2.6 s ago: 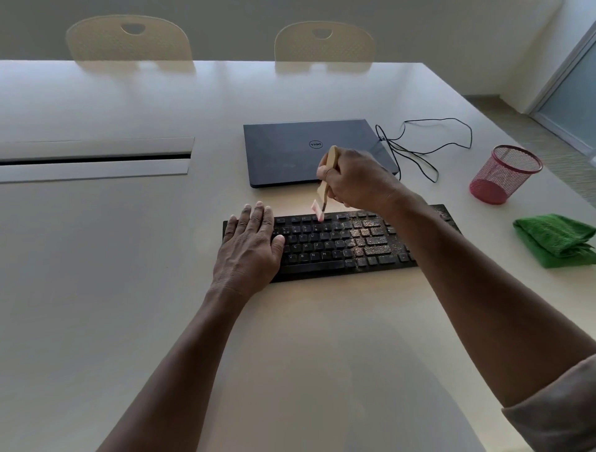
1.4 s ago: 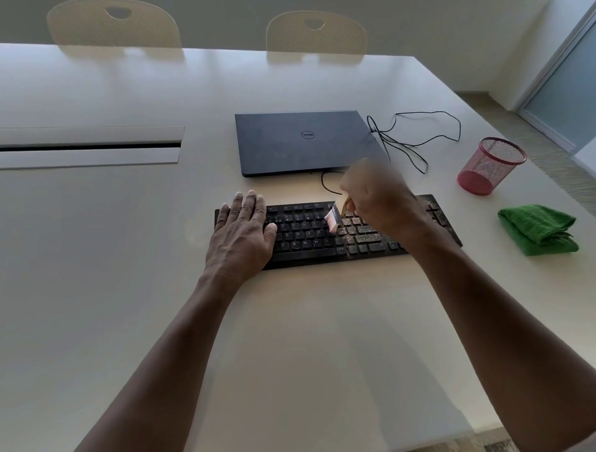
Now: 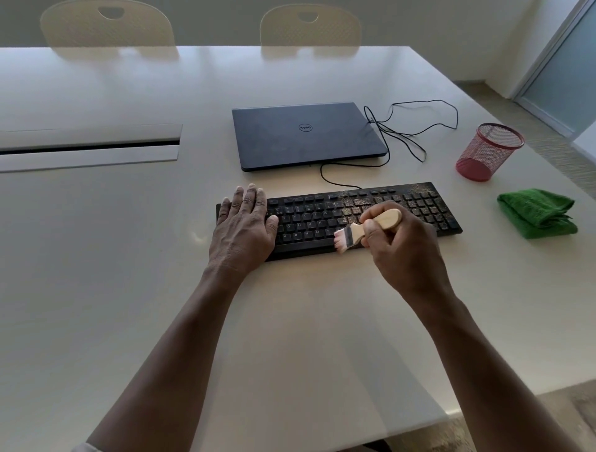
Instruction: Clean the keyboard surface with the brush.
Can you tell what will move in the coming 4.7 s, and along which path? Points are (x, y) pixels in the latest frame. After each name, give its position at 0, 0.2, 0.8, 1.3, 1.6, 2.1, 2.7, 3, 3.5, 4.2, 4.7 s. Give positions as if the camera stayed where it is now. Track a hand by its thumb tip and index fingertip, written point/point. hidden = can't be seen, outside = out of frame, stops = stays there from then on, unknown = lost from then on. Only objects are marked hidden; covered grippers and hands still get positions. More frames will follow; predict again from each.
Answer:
wooden brush with pink bristles: (365, 229) (361, 229) (366, 205) (358, 191) (360, 184) (346, 170) (349, 173) (353, 178) (351, 173) (353, 183) (338, 179)
right hand: (369, 217)/(365, 221) (365, 215)/(359, 220) (371, 189)/(366, 196) (360, 175)/(354, 179) (363, 166)/(359, 171) (345, 158)/(344, 160) (341, 152)/(344, 159) (347, 161)/(353, 171) (345, 160)/(347, 168) (350, 162)/(352, 175) (335, 168)/(335, 175)

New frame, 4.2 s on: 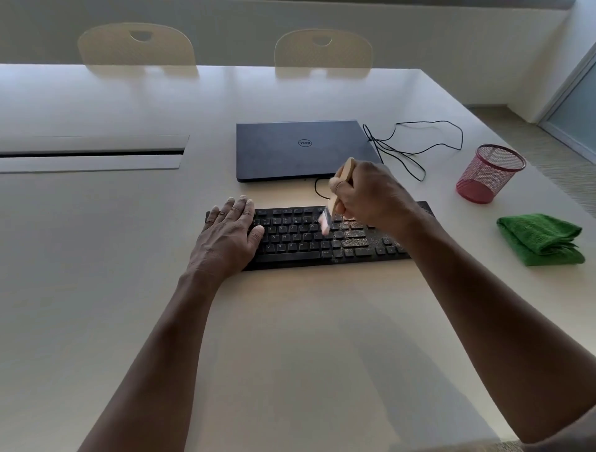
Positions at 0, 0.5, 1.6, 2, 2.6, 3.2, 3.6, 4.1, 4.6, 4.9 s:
wooden brush with pink bristles: (336, 197) (321, 192) (314, 219) (319, 225) (316, 219) (322, 216) (306, 222) (324, 225) (314, 221) (309, 232)
right hand: (332, 177)/(335, 189) (317, 182)/(318, 189) (313, 201)/(314, 213) (320, 206)/(315, 216) (312, 206)/(319, 215) (309, 201)/(322, 202) (293, 205)/(310, 211) (311, 204)/(329, 218) (310, 198)/(313, 210) (309, 209)/(309, 217)

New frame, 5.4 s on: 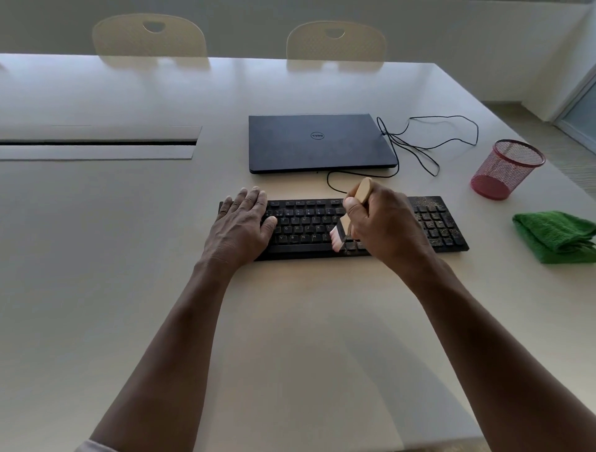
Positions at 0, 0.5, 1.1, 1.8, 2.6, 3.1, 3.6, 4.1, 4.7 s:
wooden brush with pink bristles: (350, 215) (361, 216) (372, 232) (365, 225) (356, 231) (369, 224) (381, 223) (385, 229) (380, 223)
right hand: (348, 193)/(347, 203) (366, 198)/(359, 205) (374, 214)/(371, 217) (370, 210)/(364, 213) (359, 218)/(353, 222) (374, 210)/(368, 215) (388, 210)/(380, 214) (391, 213)/(385, 217) (387, 209)/(380, 212)

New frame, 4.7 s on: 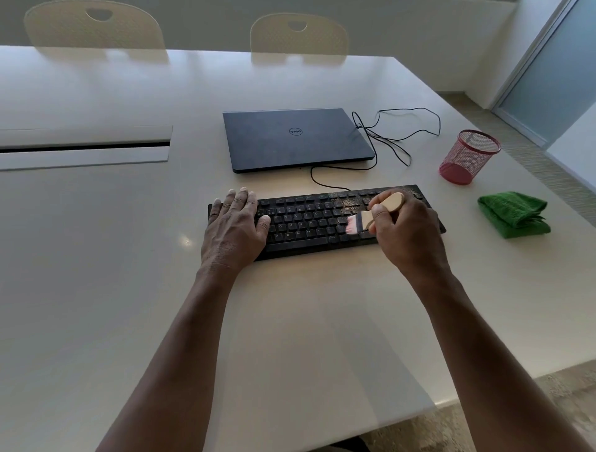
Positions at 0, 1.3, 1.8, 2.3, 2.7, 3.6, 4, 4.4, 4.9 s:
wooden brush with pink bristles: (373, 214) (360, 201) (355, 197) (360, 196) (355, 201) (365, 197) (356, 202) (349, 205) (342, 212)
right hand: (379, 201)/(373, 204) (364, 185)/(356, 190) (358, 176)/(354, 184) (363, 180)/(359, 190) (355, 187)/(352, 195) (366, 182)/(361, 192) (358, 186)/(355, 195) (350, 188)/(347, 197) (342, 191)/(340, 200)

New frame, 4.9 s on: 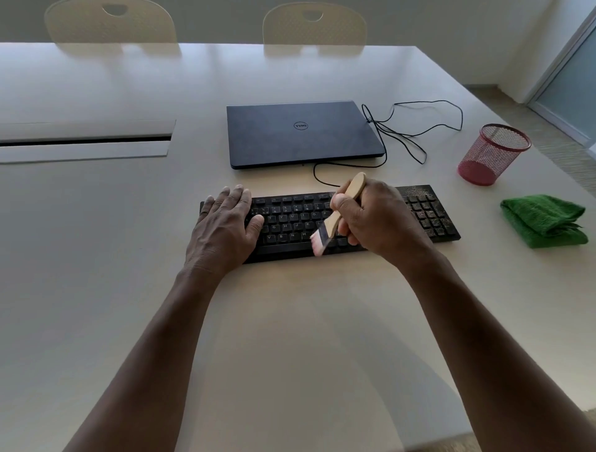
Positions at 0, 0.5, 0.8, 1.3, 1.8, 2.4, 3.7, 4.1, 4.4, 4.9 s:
wooden brush with pink bristles: (338, 214) (329, 210) (344, 203) (358, 190) (357, 168) (330, 155) (340, 163) (342, 168) (346, 168) (350, 178)
right hand: (338, 191)/(336, 201) (332, 192)/(327, 202) (347, 181)/(341, 190) (365, 169)/(360, 176) (358, 149)/(357, 157) (331, 135)/(331, 143) (336, 140)/(342, 159) (336, 147)/(342, 165) (341, 143)/(347, 159) (346, 160)/(350, 176)

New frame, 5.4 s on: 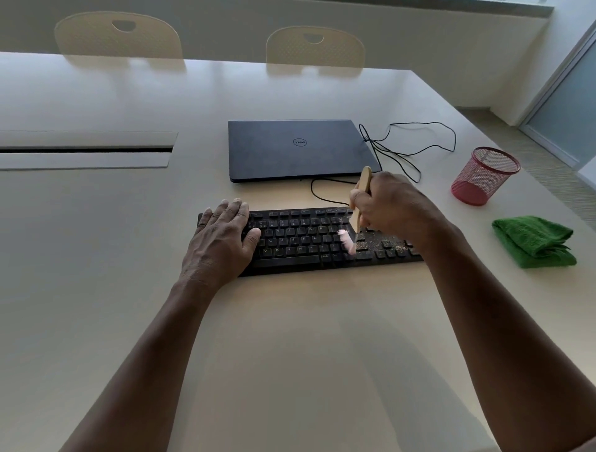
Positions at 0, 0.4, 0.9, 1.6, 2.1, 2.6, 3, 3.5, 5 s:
wooden brush with pink bristles: (358, 210) (373, 215) (383, 217) (383, 235) (380, 241) (353, 249) (368, 245) (362, 253) (381, 237)
right hand: (352, 188)/(356, 205) (371, 191)/(372, 203) (380, 197)/(376, 206) (385, 221)/(381, 223) (378, 230)/(376, 230) (354, 240)/(352, 241) (370, 232)/(367, 236) (365, 241)/(361, 244) (382, 214)/(378, 225)

